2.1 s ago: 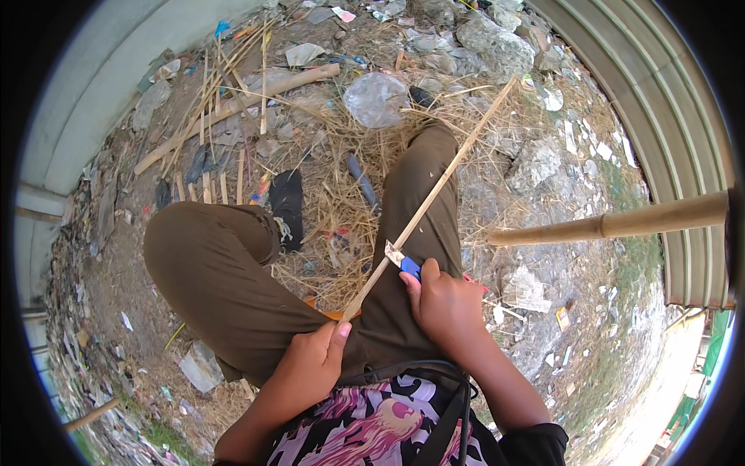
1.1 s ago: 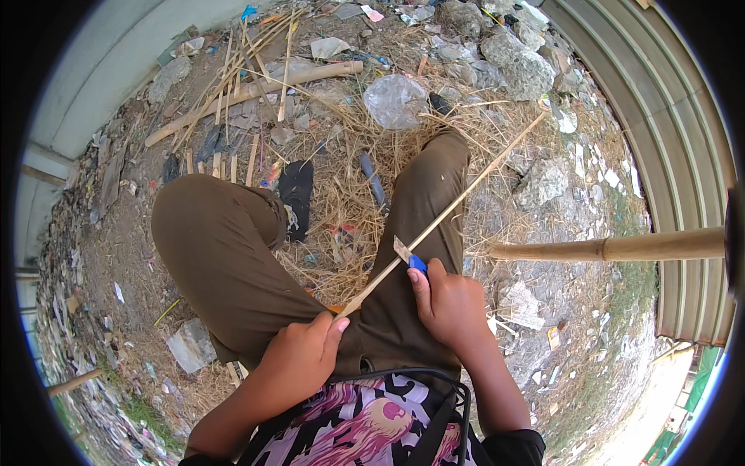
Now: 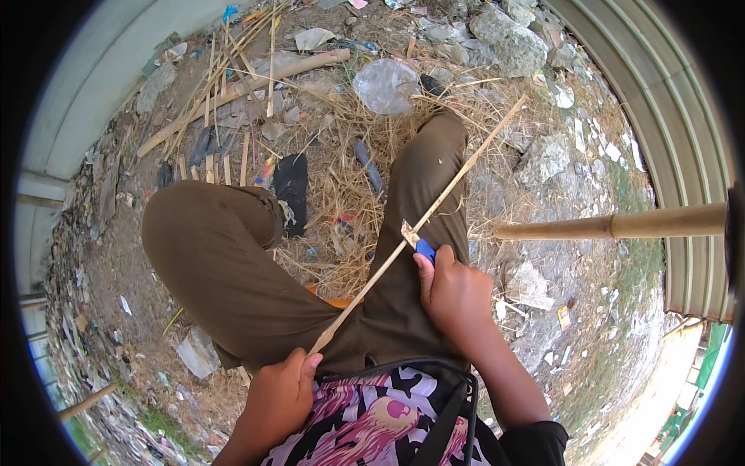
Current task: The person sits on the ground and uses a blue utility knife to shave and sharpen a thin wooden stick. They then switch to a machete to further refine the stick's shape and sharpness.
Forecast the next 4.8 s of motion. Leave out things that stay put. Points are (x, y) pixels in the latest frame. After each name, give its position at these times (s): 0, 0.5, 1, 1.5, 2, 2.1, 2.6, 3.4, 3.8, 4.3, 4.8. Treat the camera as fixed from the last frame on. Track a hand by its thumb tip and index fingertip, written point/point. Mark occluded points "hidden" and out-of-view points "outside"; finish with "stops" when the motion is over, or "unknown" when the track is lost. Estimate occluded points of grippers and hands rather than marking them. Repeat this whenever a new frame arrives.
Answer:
thin wooden stick: (405, 242) (428, 218) (435, 208) (439, 198) (428, 211) (427, 214) (420, 235) (444, 224) (445, 219) (433, 228) (396, 278)
blue utility knife: (425, 249) (412, 256) (413, 257) (409, 262) (404, 272) (402, 274) (420, 265) (426, 258) (421, 261) (416, 268) (456, 242)
left hand: (316, 359)/(301, 377) (341, 325)/(337, 348) (357, 297)/(354, 317) (376, 277)/(370, 294) (365, 291)/(361, 306) (362, 297)/(357, 310) (330, 343)/(323, 357) (373, 296)/(363, 305) (382, 288)/(370, 294) (352, 321)/(342, 329) (267, 392)/(262, 405)
right hand: (423, 253)/(447, 266) (408, 265)/(433, 275) (409, 266)/(435, 276) (405, 272)/(432, 280) (395, 282)/(431, 286) (393, 284)/(429, 286) (408, 276)/(441, 283) (421, 264)/(447, 278) (414, 271)/(443, 281) (412, 274)/(441, 282) (446, 246)/(467, 266)

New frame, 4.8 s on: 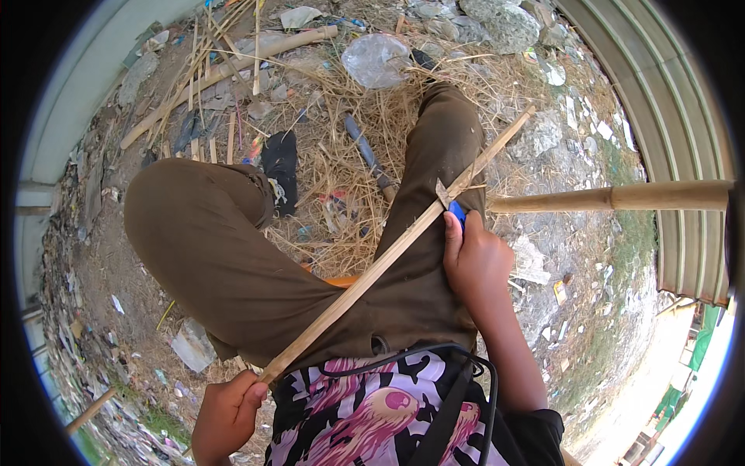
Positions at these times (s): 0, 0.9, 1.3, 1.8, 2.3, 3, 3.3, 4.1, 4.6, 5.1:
thin wooden stick: (396, 250) (441, 191) (431, 204) (402, 245) (439, 195) (438, 186) (430, 201) (420, 191) (421, 200) (405, 231)
blue utility knife: (456, 211) (436, 221) (433, 229) (440, 231) (436, 221) (424, 225) (438, 214) (425, 221) (421, 233) (428, 232)
left hand: (267, 382)/(262, 396) (368, 277)/(353, 285) (344, 312)/(334, 318) (283, 373)/(276, 390) (348, 299)/(340, 311) (366, 263)/(354, 285) (340, 299)/(329, 315) (366, 253)/(353, 262) (371, 264)/(356, 272) (325, 330)/(313, 337)
right hand: (446, 216)/(468, 237) (427, 228)/(455, 244) (425, 237)/(453, 248) (423, 241)/(457, 250) (430, 228)/(454, 243) (416, 232)/(445, 246) (426, 225)/(454, 241) (419, 228)/(444, 245) (407, 241)/(442, 251) (416, 236)/(451, 246)

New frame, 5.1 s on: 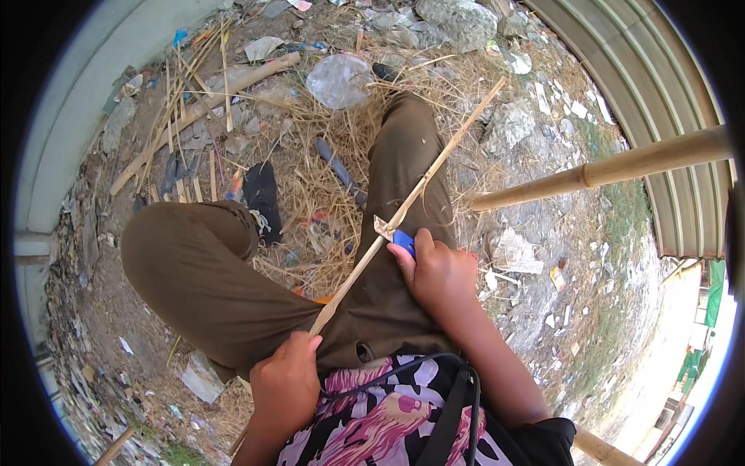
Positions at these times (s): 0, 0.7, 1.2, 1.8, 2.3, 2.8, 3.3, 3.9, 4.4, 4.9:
thin wooden stick: (378, 243) (382, 221) (393, 202) (370, 244) (372, 235) (389, 200) (389, 212) (366, 258) (392, 198) (391, 202)
blue utility knife: (403, 241) (402, 234) (400, 227) (403, 228) (400, 227) (395, 230) (392, 241) (405, 238) (389, 235) (396, 225)
left hand: (315, 345)/(305, 353) (327, 304)/(319, 309) (345, 269)/(339, 261) (302, 347)/(297, 336) (315, 333)/(308, 316) (346, 269)/(343, 243) (331, 308)/(329, 282) (293, 364)/(290, 341) (347, 261)/(343, 236) (352, 261)/(347, 244)

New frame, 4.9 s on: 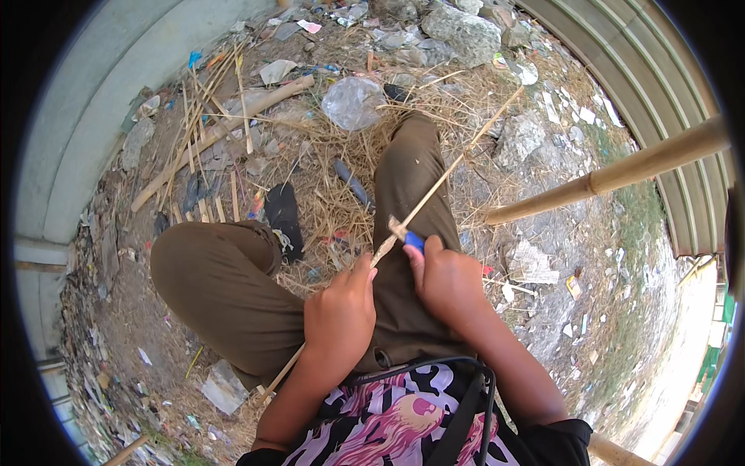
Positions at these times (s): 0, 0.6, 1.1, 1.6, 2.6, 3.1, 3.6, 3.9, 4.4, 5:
thin wooden stick: (407, 220) (401, 256) (403, 254) (414, 216) (402, 272) (413, 253) (413, 210) (412, 223) (389, 276) (438, 195)
blue utility knife: (413, 241) (439, 227) (431, 237) (409, 241) (440, 248) (456, 220) (406, 236) (406, 248) (440, 246) (410, 238)
left hand: (372, 276)/(367, 260) (335, 350)/(335, 331) (334, 350)/(333, 334) (373, 276)/(366, 277) (323, 369)/(323, 356) (329, 350)/(328, 328) (365, 276)/(362, 257) (349, 304)/(349, 285) (295, 371)/(294, 353) (367, 280)/(376, 295)
right hand: (408, 252)/(433, 261) (423, 242)/(450, 254) (425, 246)/(452, 255) (403, 249)/(430, 260) (433, 254)/(458, 263) (448, 231)/(461, 250) (400, 244)/(428, 257) (399, 253)/(431, 263) (436, 248)/(457, 257) (401, 244)/(429, 255)

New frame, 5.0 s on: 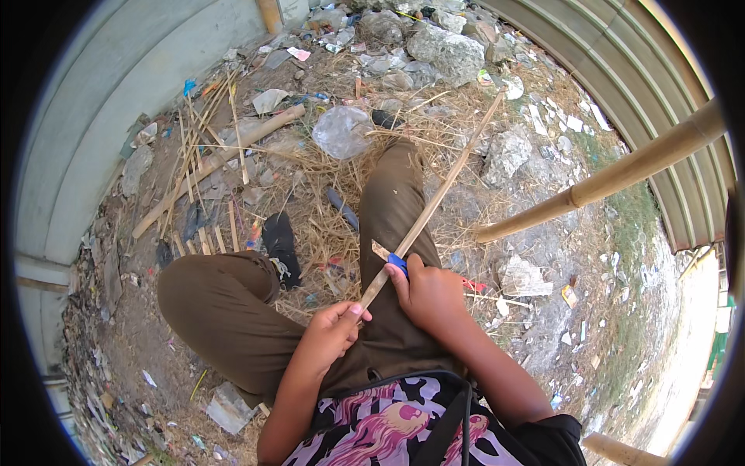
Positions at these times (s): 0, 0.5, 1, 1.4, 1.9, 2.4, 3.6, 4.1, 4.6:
thin wooden stick: (421, 221) (412, 222) (410, 241) (399, 265) (390, 242) (398, 210) (391, 249) (364, 294) (195, 188)
blue utility knife: (397, 263) (409, 269) (404, 291) (408, 285) (404, 275) (400, 263) (395, 273) (407, 264) (364, 205)
left hand: (358, 304)/(368, 318) (347, 313)/(356, 332) (332, 355)/(341, 374) (298, 404)/(314, 419) (313, 373)/(325, 384) (353, 281)/(360, 292) (351, 314)/(347, 318) (292, 393)/(292, 403) (159, 306)/(163, 314)
right hand: (389, 269)/(416, 278) (403, 275)/(430, 279) (394, 299)/(427, 297) (393, 292)/(428, 294) (405, 259)/(418, 275) (397, 272)/(423, 276) (390, 283)/(420, 284) (404, 272)/(431, 274) (364, 216)/(386, 233)

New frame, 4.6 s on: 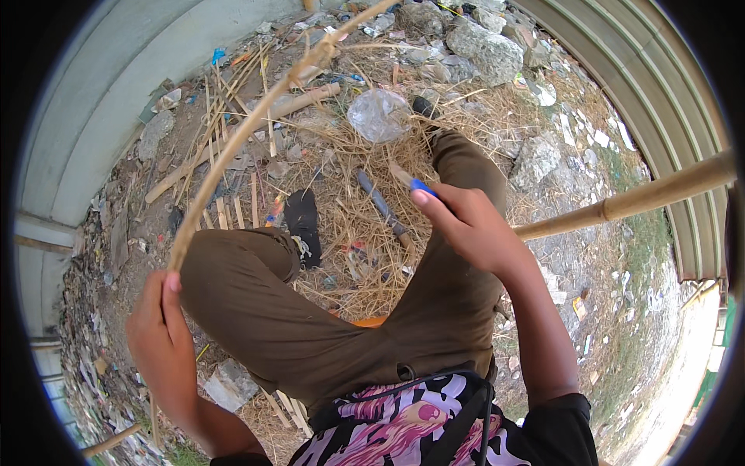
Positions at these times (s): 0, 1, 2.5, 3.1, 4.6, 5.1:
thin wooden stick: (233, 146) (222, 175) (156, 95) (223, 51) (191, 104) (195, 102)
blue utility knife: (421, 189) (373, 267) stops
dark steel machete: (381, 205) (390, 189) (347, 168) (372, 173) (266, 138) (260, 145)
left hand: (175, 275)/(177, 284) (192, 197)/(175, 210) unknown
right hand: (415, 200)/(431, 221) (402, 209)/(409, 210) (345, 191)/(355, 194) (359, 195)/(366, 205) (304, 196)/(309, 202) (300, 202)/(308, 206)

